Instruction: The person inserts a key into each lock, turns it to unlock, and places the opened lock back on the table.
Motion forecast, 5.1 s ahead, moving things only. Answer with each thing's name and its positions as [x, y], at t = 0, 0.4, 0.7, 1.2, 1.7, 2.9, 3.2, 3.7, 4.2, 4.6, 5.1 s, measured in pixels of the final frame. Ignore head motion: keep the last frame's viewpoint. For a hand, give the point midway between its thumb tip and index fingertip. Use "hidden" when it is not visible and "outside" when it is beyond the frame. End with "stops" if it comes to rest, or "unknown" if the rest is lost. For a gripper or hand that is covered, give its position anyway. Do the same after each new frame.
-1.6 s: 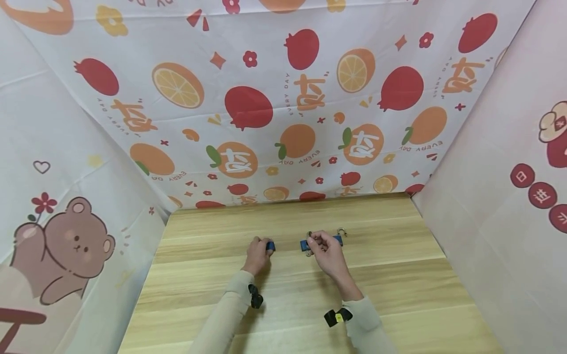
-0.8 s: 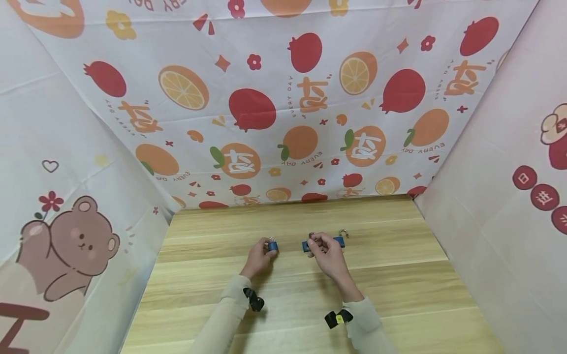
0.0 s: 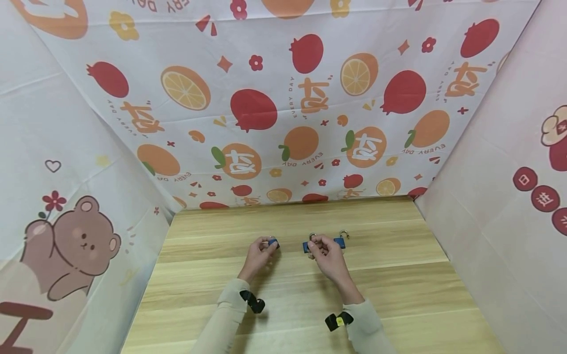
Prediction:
blue padlock: [273, 242] [274, 241] [276, 240] [277, 236] [279, 231] [287, 223] [290, 223] stops
small silver key: [310, 241] [310, 240] [310, 240] [310, 239] [308, 239] [300, 240] [298, 239] stops
left hand: [260, 243] [259, 240] [260, 239] [263, 237] [265, 230] [271, 221] [274, 224] stops
right hand: [294, 245] [294, 244] [294, 244] [294, 243] [292, 243] [284, 246] [282, 247] [279, 247] [277, 247] [277, 246] [280, 244]

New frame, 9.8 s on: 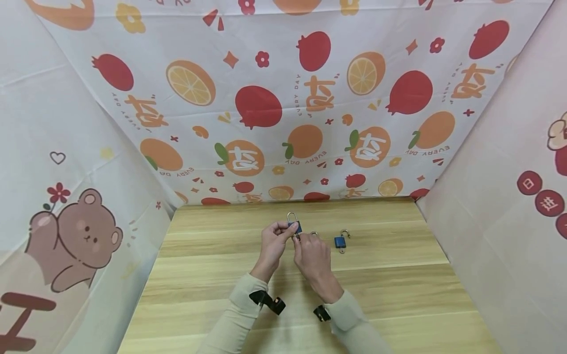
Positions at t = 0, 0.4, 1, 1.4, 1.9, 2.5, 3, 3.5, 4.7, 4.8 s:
right hand: [281, 243] [282, 244] [281, 238] [283, 232] [284, 234] [282, 236] [282, 236] [286, 234] [281, 238] [281, 238]

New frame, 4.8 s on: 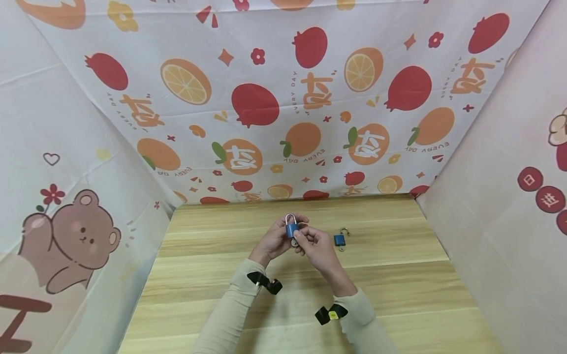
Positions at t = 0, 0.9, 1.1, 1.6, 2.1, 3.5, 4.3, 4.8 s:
left hand: [284, 220] [281, 225] [281, 224] [280, 224] [279, 224] [279, 224] [275, 231] [271, 239]

